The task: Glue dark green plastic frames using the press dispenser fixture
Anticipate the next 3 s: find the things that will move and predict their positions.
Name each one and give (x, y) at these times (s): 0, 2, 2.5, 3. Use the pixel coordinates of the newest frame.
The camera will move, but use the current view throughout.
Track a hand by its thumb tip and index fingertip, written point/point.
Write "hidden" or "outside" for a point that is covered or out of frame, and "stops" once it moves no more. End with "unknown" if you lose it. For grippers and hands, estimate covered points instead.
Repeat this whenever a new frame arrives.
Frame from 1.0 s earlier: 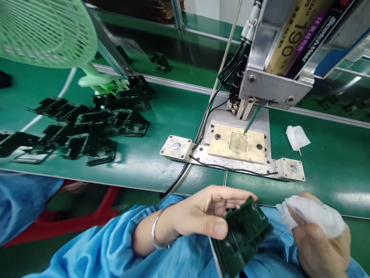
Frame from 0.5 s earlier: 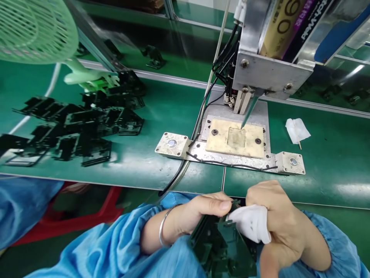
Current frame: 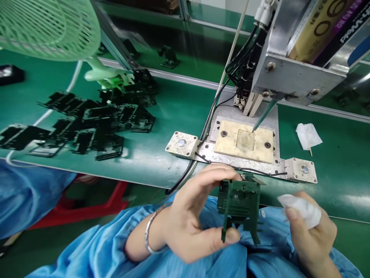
white wiping cloth: (302, 209) hidden hidden (302, 190)
dark green plastic frame: (240, 207) (209, 70) stops
dark green plastic frame: hidden (170, 56) (195, 72) (193, 107)
left hand: (236, 235)/(236, 176) (177, 53)/(171, 50) (204, 66)/(199, 59) (205, 99)/(187, 85)

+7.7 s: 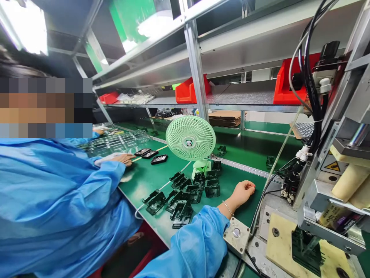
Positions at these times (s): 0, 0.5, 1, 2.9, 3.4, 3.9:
dark green plastic frame: (306, 251) (306, 251) (306, 251) outside outside outside
left hand: (255, 185)/(255, 187) (254, 185)/(253, 186) (263, 187)/(257, 181) outside outside/(294, 248) outside/(317, 266)

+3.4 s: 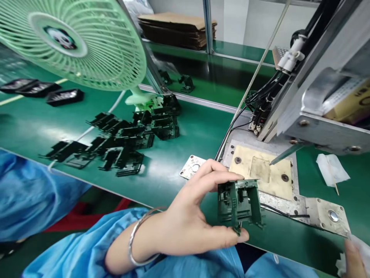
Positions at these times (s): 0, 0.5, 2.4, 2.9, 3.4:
white wiping cloth: outside (294, 267) hidden hidden (339, 240)
dark green plastic frame: (240, 204) (259, 210) (223, 90) stops
dark green plastic frame: hidden hidden (193, 87) (200, 103) (212, 111)
left hand: (245, 237)/(249, 184) (264, 237)/(271, 194) (194, 83)/(188, 82) (208, 99)/(204, 100) (224, 109)/(214, 98)

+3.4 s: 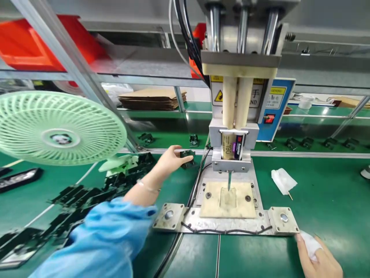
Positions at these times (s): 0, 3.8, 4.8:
white wiping cloth: (310, 244) (296, 214) (301, 220)
dark green plastic frame: (187, 158) (229, 195) (229, 195)
right hand: (304, 246)/(299, 239) (284, 210)/(285, 207) (286, 212)/(291, 211)

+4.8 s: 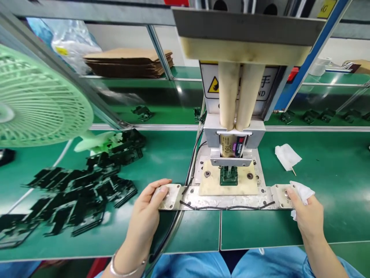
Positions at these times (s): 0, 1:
left hand: (169, 186)/(169, 182) (231, 181)/(228, 163)

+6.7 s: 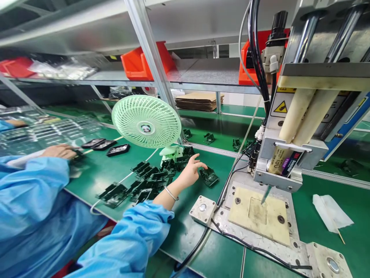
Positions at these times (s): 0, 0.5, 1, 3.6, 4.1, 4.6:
white wiping cloth: hidden hidden outside hidden hidden (361, 273)
dark green plastic frame: (209, 177) (204, 174) (226, 195) (259, 206) stops
left hand: (200, 172)/(206, 170) (208, 182)/(209, 166) (230, 192)/(227, 186) (209, 203)/(211, 197) (209, 202)/(210, 196) (209, 199)/(208, 193)

